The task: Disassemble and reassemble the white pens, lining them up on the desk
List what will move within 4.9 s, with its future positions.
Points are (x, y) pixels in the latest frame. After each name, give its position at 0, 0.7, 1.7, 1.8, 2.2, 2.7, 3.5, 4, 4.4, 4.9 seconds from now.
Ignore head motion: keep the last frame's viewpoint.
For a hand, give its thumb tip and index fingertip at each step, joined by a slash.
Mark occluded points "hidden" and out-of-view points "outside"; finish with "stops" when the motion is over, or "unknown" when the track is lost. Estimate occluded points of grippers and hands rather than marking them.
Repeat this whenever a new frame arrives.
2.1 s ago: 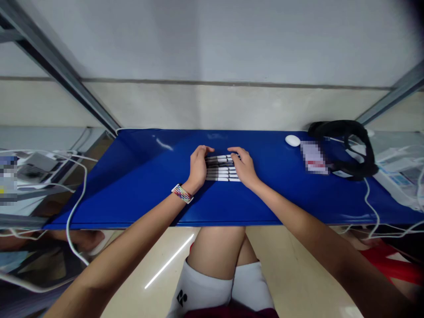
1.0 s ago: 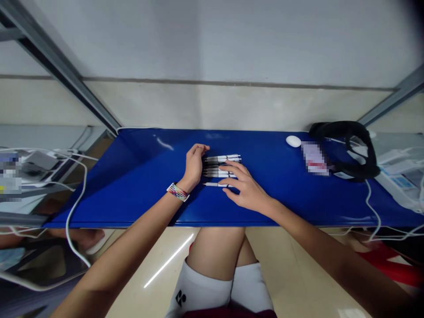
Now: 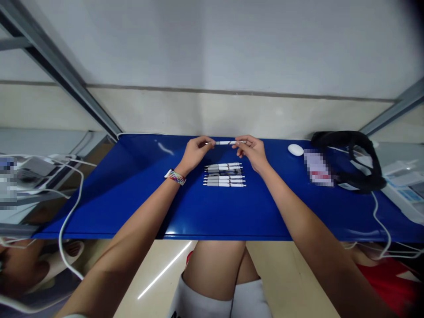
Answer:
left hand: (215, 142)/(215, 145) (217, 149)/(215, 150) (216, 147)/(215, 145) (217, 149)/(215, 144) (214, 145)/(215, 149) (213, 145)/(210, 140) (214, 145)/(211, 142) (211, 144)/(209, 144) (208, 143)/(208, 143) (208, 140)/(207, 149)
right hand: (235, 141)/(236, 140) (236, 146)/(236, 145) (236, 147)/(236, 145) (236, 147)/(236, 145) (237, 146)/(237, 145) (237, 146)/(237, 144) (239, 145)/(238, 144) (242, 142)/(241, 142) (245, 138)/(244, 142) (249, 136)/(249, 142)

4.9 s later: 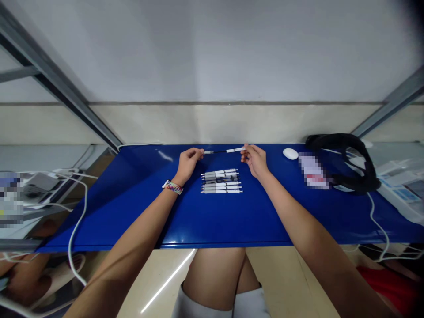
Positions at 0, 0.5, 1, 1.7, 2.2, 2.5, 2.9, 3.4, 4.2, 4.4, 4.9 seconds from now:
left hand: (204, 150)/(203, 157) (202, 148)/(202, 157) (203, 152)/(204, 154) (203, 151)/(203, 155) (203, 152)/(203, 154) (203, 152)/(204, 154) (210, 155)/(210, 157) (206, 148)/(203, 167) (207, 152)/(207, 152) (211, 158)/(209, 148) (212, 159)/(210, 145)
right hand: (243, 144)/(244, 150) (247, 143)/(248, 149) (247, 142)/(250, 148) (247, 143)/(249, 149) (247, 143)/(249, 149) (246, 143)/(248, 148) (241, 146)/(241, 150) (234, 151)/(234, 149) stops

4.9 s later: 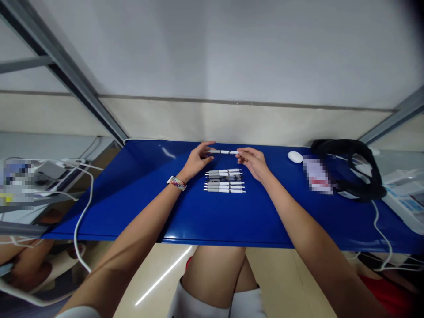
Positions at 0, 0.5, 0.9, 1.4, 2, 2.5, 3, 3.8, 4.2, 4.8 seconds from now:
left hand: (217, 158)/(215, 144) (214, 154)/(215, 152) (215, 154)/(215, 155) (215, 154)/(215, 153) (216, 153)/(217, 150) (216, 154)/(216, 150) stops
right hand: (239, 153)/(238, 151) (238, 153)/(238, 151) (238, 153)/(238, 151) (238, 153)/(237, 151) (245, 150)/(236, 147) (245, 152)/(238, 147) (246, 149)/(242, 145) stops

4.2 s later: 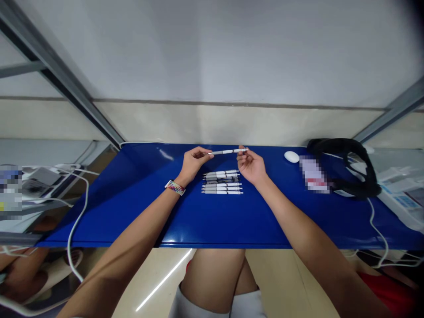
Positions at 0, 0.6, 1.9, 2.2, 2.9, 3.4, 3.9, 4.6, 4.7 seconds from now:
white pen with grey grip: (228, 152) (226, 151) (223, 152) (223, 152) (224, 152) (224, 152) (225, 152) (221, 165) (222, 167)
left hand: (215, 156)/(211, 153) (214, 155)/(210, 153) (212, 155)/(209, 153) (213, 155)/(209, 153) (213, 155)/(209, 153) (213, 155)/(209, 154) (213, 155)/(209, 154) (214, 165)/(215, 167) (215, 167)/(216, 168)
right hand: (245, 148)/(241, 145) (243, 149)/(240, 146) (242, 150)/(240, 145) (242, 150)/(240, 145) (243, 149)/(240, 145) (244, 150)/(241, 145) (244, 148)/(241, 145) (234, 163)/(230, 162) (235, 165)/(230, 164)

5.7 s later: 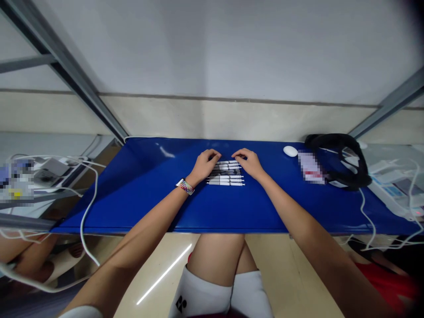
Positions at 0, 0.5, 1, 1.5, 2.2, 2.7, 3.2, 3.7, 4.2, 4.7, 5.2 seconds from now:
white pen with grey grip: (226, 184) (226, 184) (226, 184) (226, 184) (226, 184) (226, 184) (221, 185) (221, 185) (228, 164) (227, 155) (227, 154)
left hand: (219, 155)/(221, 158) (214, 155)/(217, 156) (211, 155)/(217, 159) (209, 152)/(216, 160) (211, 153)/(217, 160) (210, 151)/(212, 155) (208, 150)/(211, 155) (208, 147)/(211, 153) (224, 160)/(223, 162) (217, 154)/(217, 157) (216, 151)/(215, 158)
right hand: (236, 157)/(232, 158) (233, 160)/(229, 155) (232, 161)/(227, 158) (230, 160)/(226, 160) (230, 159)/(226, 160) (226, 175)/(223, 177) (222, 185)/(221, 189) (223, 186)/(224, 188) (229, 165)/(231, 166) (238, 154)/(237, 154) (237, 155)/(236, 152)

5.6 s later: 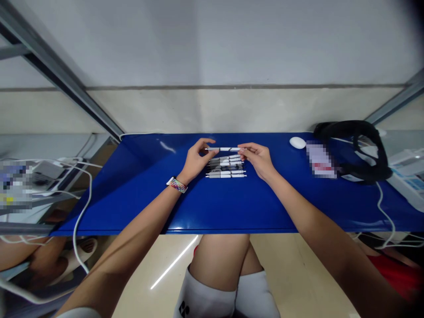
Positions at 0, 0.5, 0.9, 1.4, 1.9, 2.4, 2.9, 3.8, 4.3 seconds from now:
left hand: (217, 149)/(216, 147) (213, 145)/(216, 152) (213, 145)/(214, 149) (212, 148)/(210, 147) (209, 144)/(210, 144) (206, 140)/(207, 152) stops
right hand: (239, 150)/(238, 147) (241, 149)/(240, 146) (242, 148)/(242, 146) (243, 147)/(244, 144) (249, 143)/(248, 142) (254, 142)/(253, 142) stops

